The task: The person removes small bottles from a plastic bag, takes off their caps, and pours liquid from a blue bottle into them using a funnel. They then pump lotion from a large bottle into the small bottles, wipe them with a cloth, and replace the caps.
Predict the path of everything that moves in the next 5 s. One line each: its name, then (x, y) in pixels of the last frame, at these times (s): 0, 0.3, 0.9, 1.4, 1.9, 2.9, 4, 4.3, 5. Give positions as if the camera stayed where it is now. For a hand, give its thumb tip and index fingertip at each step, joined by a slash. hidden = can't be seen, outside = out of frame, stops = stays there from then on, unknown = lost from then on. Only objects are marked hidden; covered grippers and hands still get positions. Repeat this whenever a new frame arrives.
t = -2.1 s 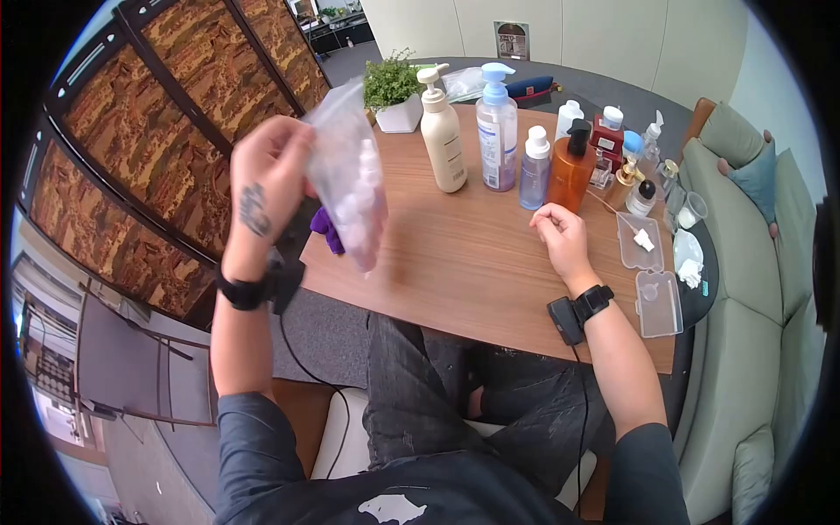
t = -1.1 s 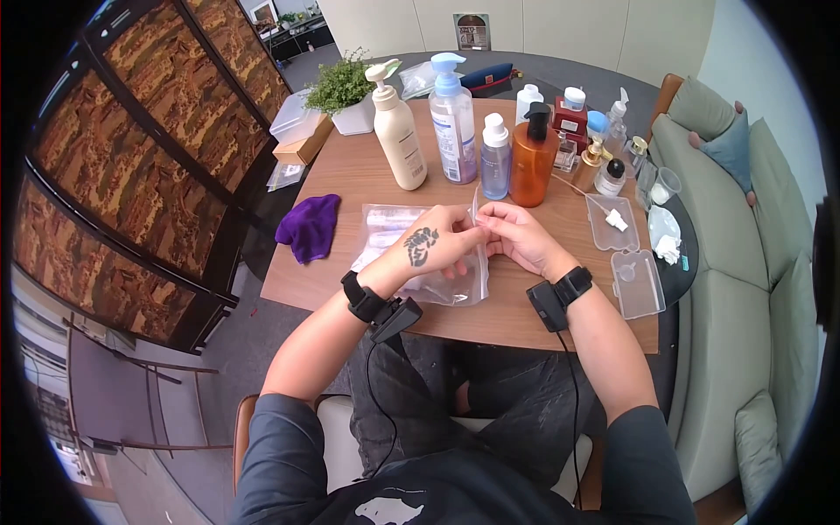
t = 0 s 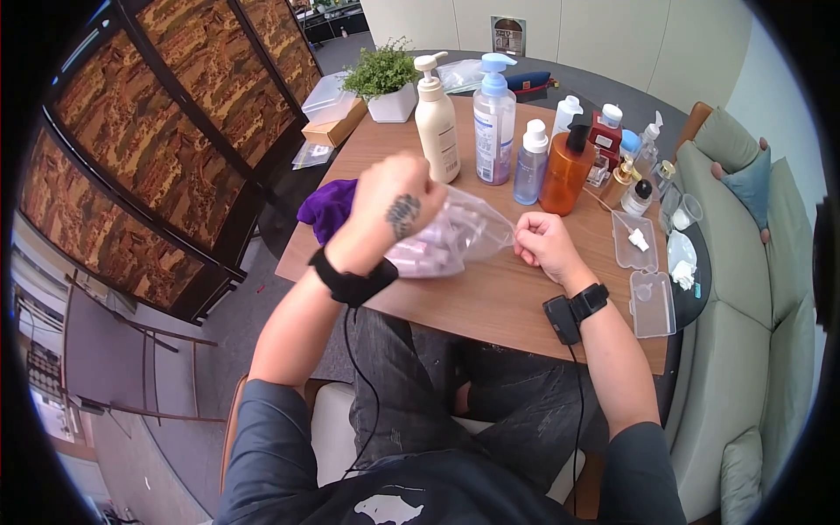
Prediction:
clear plastic zip bag: (449, 234) (447, 240) (434, 236) (416, 211) (366, 183) (346, 154) stops
slim small pink bottle: hidden hidden hidden hidden (469, 239) (473, 253) (527, 213) stops
small pink capped bottle: hidden hidden hidden hidden (416, 219) (416, 219) (428, 210) (457, 208) (464, 215)
small clear cap: hidden hidden hidden hidden hidden (501, 249) (530, 198) stops
left hand: (433, 186)/(417, 190) (401, 160)/(398, 171) (373, 186)/(368, 203) (365, 133)/(353, 147) (310, 110)/(309, 123) (379, 236)/(379, 202) (414, 226)/(414, 203) (463, 225)/(453, 198) (434, 207)/(436, 191)
right hand: (512, 234)/(517, 241) (520, 224)/(525, 233) (511, 226)/(516, 226) (506, 237)/(505, 231) (509, 239)/(500, 231) (492, 263)/(491, 241) (522, 228)/(523, 188) (520, 230)/(519, 190) (521, 229)/(518, 192)

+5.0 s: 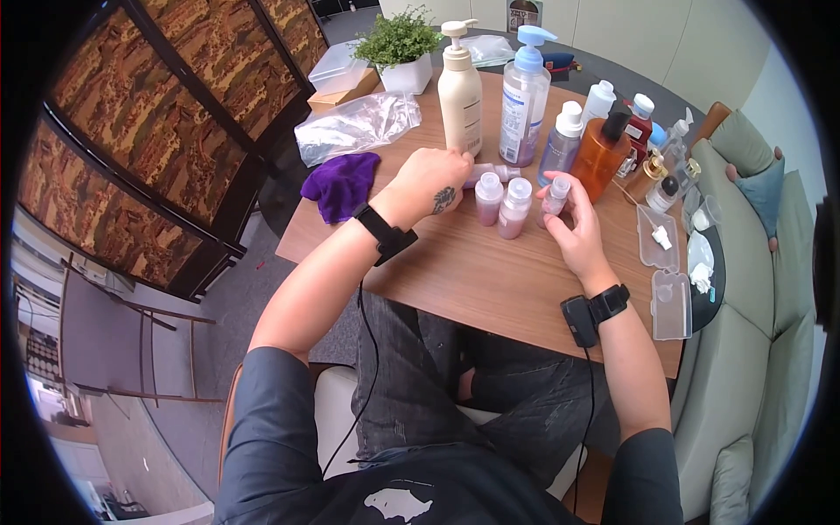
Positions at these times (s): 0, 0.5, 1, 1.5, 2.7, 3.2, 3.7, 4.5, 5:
slim small pink bottle: (555, 199) (554, 199) (550, 202) (544, 208) (521, 224) (509, 228) (509, 229) (510, 230) (578, 218)
wide small pink bottle: (514, 209) (514, 209) (514, 209) (514, 209) (435, 195) (429, 189) stops
small pink capped bottle: (488, 198) (488, 198) (488, 198) (449, 204) (391, 179) stops
pink spray bottle: (492, 173) (420, 162) (430, 155) stops
small clear cap: (560, 185) (559, 185) (556, 187) (552, 191) (525, 212) (511, 218) (510, 211) (509, 196) (533, 228)
wide clear cap: (520, 189) (520, 189) (520, 189) (520, 189) (430, 180) (421, 181) stops
left hand: (453, 187)/(456, 170) (424, 184)/(418, 162) (427, 192)/(420, 180) (453, 220)/(443, 190) (444, 206)/(420, 179) (493, 216)/(493, 178) (516, 226)/(486, 217) (520, 195)/(500, 190) (532, 235)/(533, 219)
right hand: (548, 218)/(547, 178) (544, 220)/(543, 178) (540, 224)/(539, 179) (516, 235)/(531, 180) (508, 245)/(518, 214) (506, 250)/(507, 216) (507, 250)/(505, 218) (508, 250)/(509, 214) (574, 232)/(583, 212)

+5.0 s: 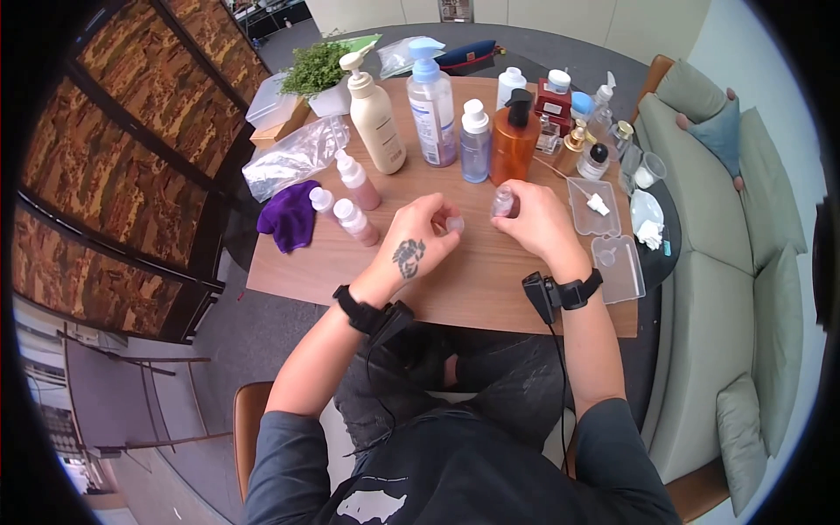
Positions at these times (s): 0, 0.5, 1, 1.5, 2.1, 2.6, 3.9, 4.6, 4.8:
slim small pink bottle: (501, 205) (545, 205) stops
wide small pink bottle: (356, 223) (356, 223) hidden hidden (489, 246) (536, 249) (566, 237) stops
small clear cap: (454, 224) (516, 210) stops
wide clear cap: (344, 209) (344, 209) hidden hidden (480, 233) (476, 204) (489, 210) stops
translucent blue bottle: (475, 154) (475, 154) (475, 154) (475, 154) (475, 154) (475, 154) (475, 151) (452, 214) (454, 216)
white pump top with tube: (474, 115) (474, 115) (474, 115) (474, 115) (474, 115) (474, 115) (474, 115) (466, 181) (471, 184)
left hand: (454, 231)/(453, 216) (515, 215)/(515, 204) (353, 212)/(348, 205) (414, 254)/(418, 235) (489, 247)/(474, 219) (483, 215)/(471, 192) (482, 160)/(460, 134) (455, 228)/(450, 192) (459, 230)/(454, 196)
right hand: (498, 219)/(504, 199) (546, 227)/(562, 189) (467, 255)/(461, 243) (420, 260)/(424, 228) (474, 263)/(486, 233) (518, 263)/(532, 230) (618, 285)/(629, 263) (436, 211)/(452, 159) (436, 199)/(454, 147)

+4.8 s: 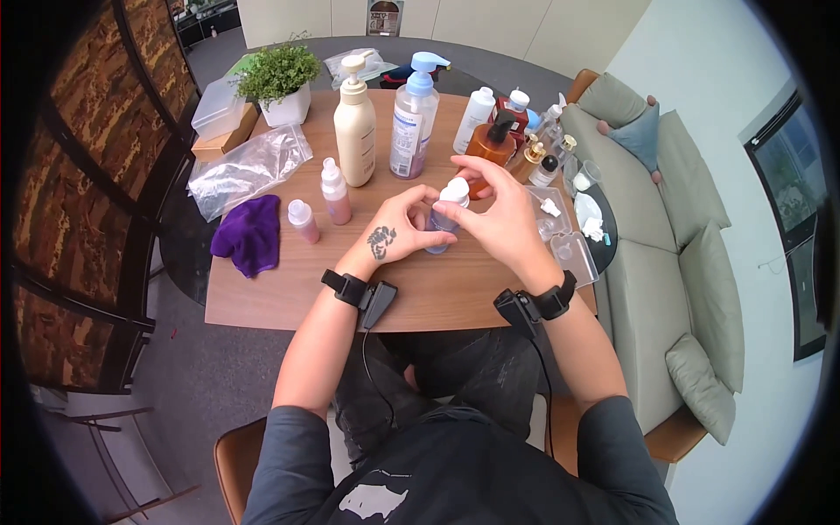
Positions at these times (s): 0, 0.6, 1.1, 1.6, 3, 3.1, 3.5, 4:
white pump top with tube: (454, 194) (455, 194) (482, 168) (505, 141) (587, 125) (603, 134) (634, 195) (592, 207)
left hand: (451, 238)/(439, 206) (449, 238)/(437, 204) (449, 239)/(437, 204) (449, 237)/(436, 203) (448, 238)/(433, 205) (449, 238)/(434, 206) (400, 187)/(423, 191) (395, 186)/(413, 193)
right hand: (442, 209)/(456, 160) (442, 216)/(455, 157) (464, 185)/(480, 132) (486, 154)/(502, 112) (595, 124)/(592, 105) (615, 137)/(606, 117) (639, 196)/(645, 183) (586, 213)/(597, 190)

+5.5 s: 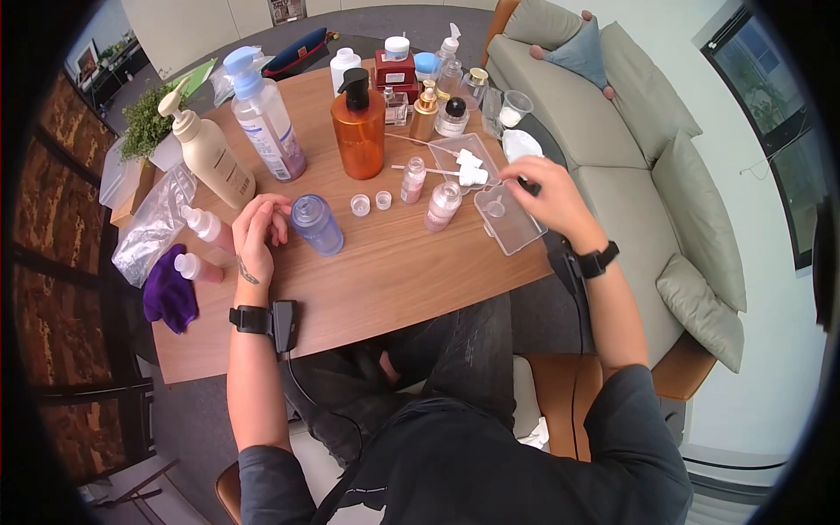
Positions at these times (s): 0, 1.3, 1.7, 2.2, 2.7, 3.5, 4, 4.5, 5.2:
wide small pink bottle: (442, 206) (442, 206) (442, 206) (442, 206) (442, 206) (442, 206) (441, 204) (326, 150) (346, 157)
translucent blue bottle: (316, 224) (316, 224) (316, 224) (316, 224) (316, 224) (316, 224) (310, 212) (302, 203) (306, 204)
small clear funnel: (495, 207) (367, 168) (300, 185) (304, 174) (298, 197) (280, 188) stops
left hand: (263, 203)/(286, 202) (275, 205)/(289, 204) (277, 204)/(290, 203) (276, 203)/(289, 202) (278, 204)/(289, 202) (291, 232)/(301, 190) (328, 238)/(303, 202) (321, 230)/(296, 189) (324, 228)/(312, 193)
right hand: (507, 188)/(503, 176) (373, 148)/(365, 134) (307, 161)/(301, 154) (322, 152)/(311, 146) (311, 175)/(304, 168) (472, 196)/(471, 167) (431, 215)/(446, 189) (316, 163)/(317, 117) (343, 165)/(352, 118)

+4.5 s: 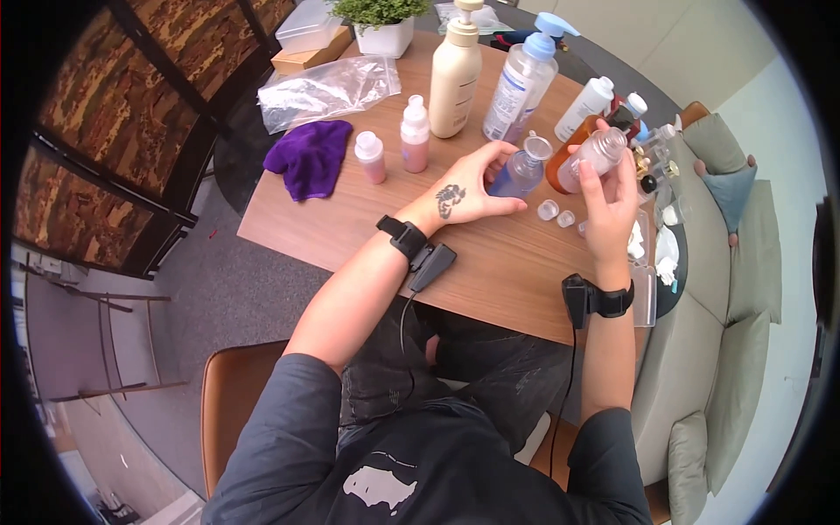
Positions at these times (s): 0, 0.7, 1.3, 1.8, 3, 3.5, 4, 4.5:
wide small pink bottle: (592, 159) (591, 173) (583, 178) (587, 176) (593, 168) (591, 158) (581, 150) (577, 150)
left hand: (524, 210)/(516, 161) (524, 210)/(527, 174) (497, 173)/(514, 145) (527, 115)/(522, 136) (523, 124)/(525, 144) stops
right hand: (582, 162)/(596, 127) (588, 178)/(610, 147) (577, 185)/(597, 152) (578, 184)/(597, 153) (590, 175)/(608, 142) (585, 176)/(594, 130) (587, 173)/(577, 123) (590, 171)/(573, 122)

